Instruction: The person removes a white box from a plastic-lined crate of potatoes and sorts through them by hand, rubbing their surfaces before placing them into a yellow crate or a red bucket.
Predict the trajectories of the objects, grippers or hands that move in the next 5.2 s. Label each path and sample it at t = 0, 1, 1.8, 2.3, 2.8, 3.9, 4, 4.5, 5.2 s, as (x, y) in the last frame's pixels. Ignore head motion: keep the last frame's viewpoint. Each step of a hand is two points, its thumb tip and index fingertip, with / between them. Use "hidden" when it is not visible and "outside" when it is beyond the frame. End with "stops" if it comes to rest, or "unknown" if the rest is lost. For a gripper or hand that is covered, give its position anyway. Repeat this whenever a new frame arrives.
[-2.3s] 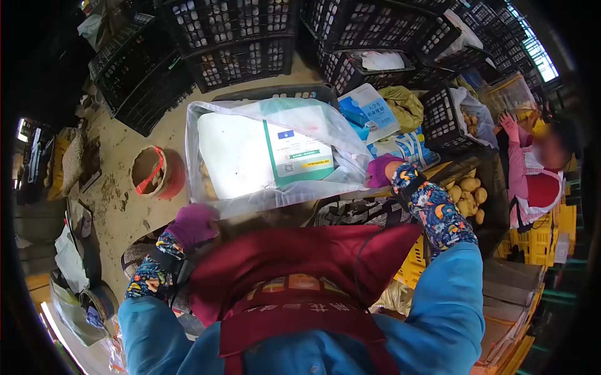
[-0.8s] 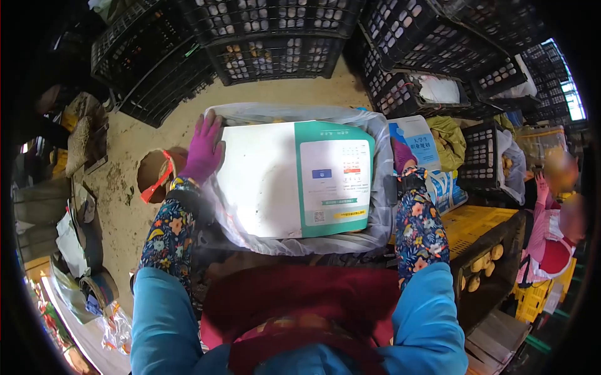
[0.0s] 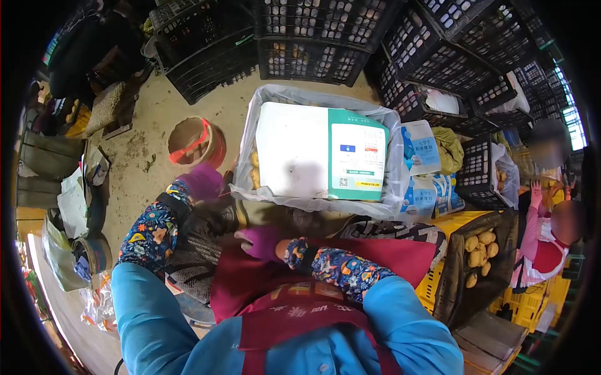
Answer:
flattened white, green and blue box: (321, 153) (429, 101) (444, 166) stops
yellow potato: hidden (383, 161) (378, 157) (368, 142) (355, 137) (360, 141) (358, 141) (503, 236) hidden
left hand: (215, 196)/(215, 192) (209, 207)/(206, 192) (283, 114)/(287, 100) (351, 164)/(348, 134) (354, 154)/(355, 123) (350, 131)/(350, 129) (351, 131)/(349, 132) (317, 103)/(323, 110) (317, 99)/(326, 106)
right hand: (243, 246)/(237, 234) (446, 142)/(443, 140) (379, 144)/(388, 135) (360, 141)/(377, 134) (361, 144)/(364, 132) (360, 147)/(362, 128) (350, 151)/(359, 129) (516, 252)/(504, 221) (351, 132)/(364, 117)

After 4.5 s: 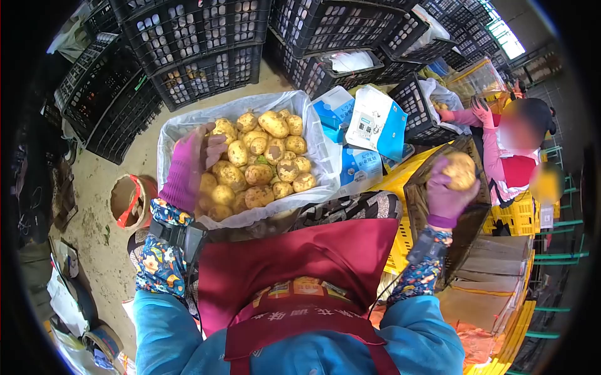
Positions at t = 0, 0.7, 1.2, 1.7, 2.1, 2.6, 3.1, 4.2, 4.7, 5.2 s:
large oblong potato: (273, 123) (269, 121) (241, 141) (232, 134) (246, 141) (345, 140) hidden hidden hidden hidden
mud-patched potato: (274, 150) (274, 150) (274, 150) (274, 150) (274, 150) (274, 150) (274, 150) (248, 150) (241, 140) (247, 140)
left hand: (200, 126)/(214, 127) (200, 122)/(214, 123) (213, 129)/(244, 131) (235, 137)/(210, 117) (233, 140)/(225, 124) (212, 135)/(216, 125) (204, 141)/(205, 134) (234, 142)/(240, 134) (232, 137)/(230, 121) (219, 131)/(225, 127)
right hand: (479, 181)/(453, 155) (263, 130)/(271, 110) (231, 164)/(236, 123) (232, 159)/(243, 121) (237, 168)/(258, 123) (346, 165)/(352, 133) (389, 140)/(384, 129) (253, 135)/(261, 109) (256, 139)/(255, 123) (236, 158)/(252, 116)

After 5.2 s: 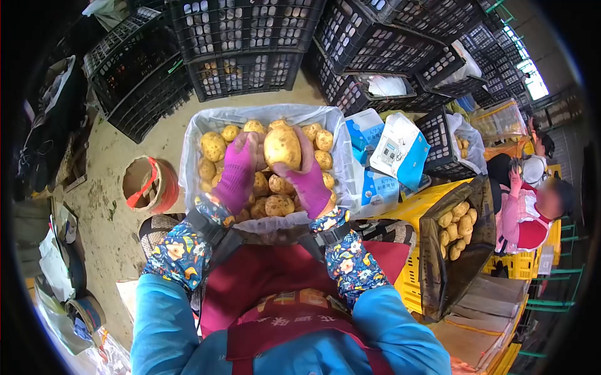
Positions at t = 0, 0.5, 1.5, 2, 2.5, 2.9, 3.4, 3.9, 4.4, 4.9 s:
mud-patched potato: (282, 148) (456, 196) hidden hidden hidden hidden hidden hidden hidden hidden
round speckled potato: (319, 181) (319, 181) (295, 165) (284, 162) (295, 167) (472, 214) hidden hidden hidden hidden
oval yellow potato: (267, 158) (267, 158) (267, 158) (267, 158) (267, 158) (267, 158) (264, 156) (303, 152) (295, 171) (421, 187)
left hand: (259, 135)/(264, 132) (253, 141)/(258, 135) (292, 169)/(288, 147) (285, 157)/(284, 138) (276, 155)/(280, 152) (258, 160)/(248, 139) (245, 141)/(234, 130) (280, 155)/(281, 142) (281, 151)/(280, 149) (252, 155)/(262, 146)
right hand: (275, 167)/(295, 127) (466, 209)/(450, 182) (291, 184)/(304, 144) (277, 175)/(298, 138) (282, 181)/(306, 139) (481, 220)/(472, 199) (265, 173)/(259, 154) (327, 141)/(292, 139) (319, 156)/(286, 159) (439, 194)/(420, 171)

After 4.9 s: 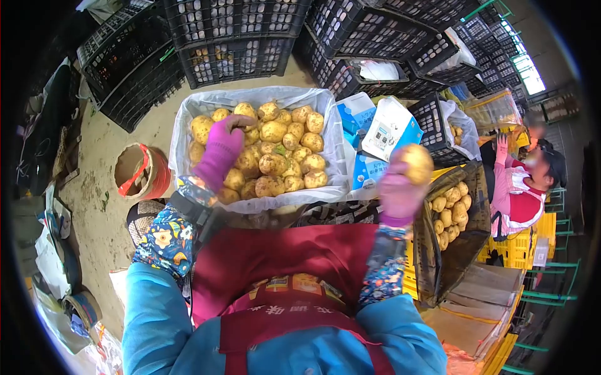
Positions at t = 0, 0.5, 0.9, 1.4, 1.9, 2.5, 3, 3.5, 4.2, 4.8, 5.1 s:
brownish potato: (272, 164) (272, 164) (277, 161) (285, 136) (264, 131) (390, 146) hidden hidden hidden hidden hidden
dirty speckled potato: (269, 187) (269, 187) (269, 187) (269, 187) (269, 187) (269, 187) (269, 187) (270, 153) (272, 148) (381, 147) (460, 223)
left hand: (241, 133)/(250, 124) (237, 124)/(227, 109) (240, 118)/(233, 106) (269, 136)/(267, 123) (249, 118)/(261, 118) (230, 107)/(261, 128) (220, 104)/(247, 120) (253, 135)/(253, 136) (255, 131)/(269, 127) (242, 124)/(244, 122) (237, 123)/(244, 120)
right hand: (431, 171)/(411, 148) (307, 154)/(308, 136) (276, 168)/(273, 150) (306, 129)/(281, 130) (280, 134)/(284, 118) (410, 149)/(394, 134) (288, 173)/(290, 155) (261, 164)/(272, 134) (293, 138)/(291, 136) (388, 162)/(386, 139) (452, 182)/(435, 158)

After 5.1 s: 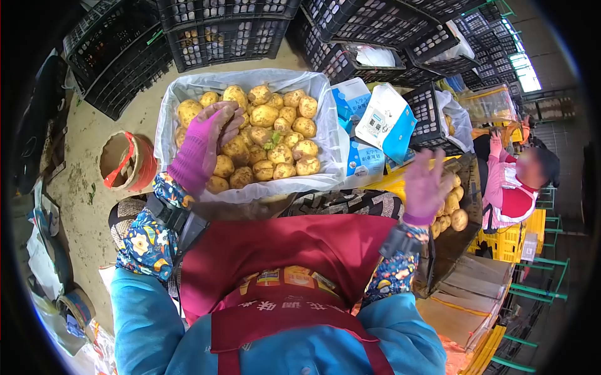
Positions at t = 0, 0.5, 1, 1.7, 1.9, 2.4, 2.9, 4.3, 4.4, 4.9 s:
round brownish potato: (308, 166) (302, 166) (275, 134) (295, 144) (422, 166) hidden hidden hidden hidden hidden
small brownish potato: (285, 172) (285, 172) (285, 172) (285, 172) (285, 172) (283, 171) (271, 140) hidden hidden hidden
round yellow potato: (308, 107) (308, 107) (308, 107) (308, 107) (308, 107) (308, 107) (308, 107) (307, 108) (302, 105) (283, 137)
left hand: (226, 108)/(234, 104) (235, 111)/(241, 110) (260, 125)/(273, 117) (279, 138)/(276, 121) (242, 109)/(249, 106) (238, 110)/(245, 110) (268, 142)/(261, 121) (230, 93)/(249, 107) (229, 95)/(247, 107) (278, 150)/(278, 115)
right hand: (453, 177)/(436, 151) (299, 177)/(293, 155) (261, 151)/(287, 107) (319, 132)/(293, 127) (438, 169)/(423, 148) (279, 171)/(279, 160) (272, 157)/(281, 114) (305, 111)/(297, 103) (306, 111)/(297, 97) (310, 124)/(273, 127)

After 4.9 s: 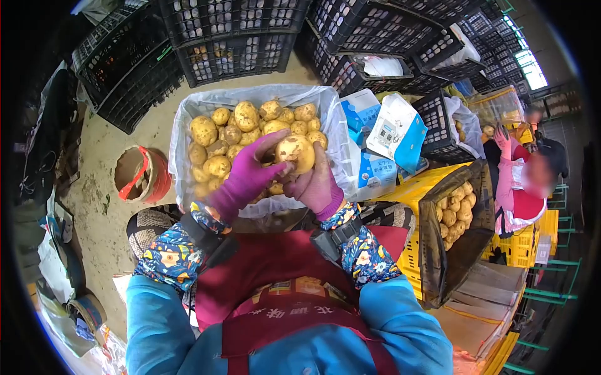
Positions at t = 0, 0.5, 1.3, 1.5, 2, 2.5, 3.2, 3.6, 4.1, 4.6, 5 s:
round yellow potato: (295, 154) (321, 173) hidden hidden hidden hidden hidden hidden hidden hidden hidden
speckled yellow potato: (204, 130) (204, 130) (204, 130) (204, 130) (221, 113) (195, 125) hidden hidden hidden hidden hidden
large muddy potato: hidden hidden hidden hidden (295, 131) (275, 137) (282, 137) (281, 131) (277, 128) (284, 130) (284, 135)
left hand: (290, 168)/(288, 134) (282, 157)/(284, 148) (239, 120)/(247, 118) (246, 125)/(251, 120) (228, 120)/(222, 97) (235, 119)/(242, 118) (276, 149)/(276, 128) (275, 137)/(287, 124) (264, 133)/(287, 138) (277, 151)/(270, 111) (279, 164)/(274, 118)
right hand: (320, 141)/(284, 145) (344, 156)/(311, 162) (286, 142)/(295, 133) (301, 130)/(296, 125) (288, 132)/(294, 129) (275, 151)/(279, 126) (306, 107)/(299, 114) (300, 117)/(291, 115) (299, 118)/(301, 99) (291, 129)/(289, 109) (285, 127)/(284, 113)

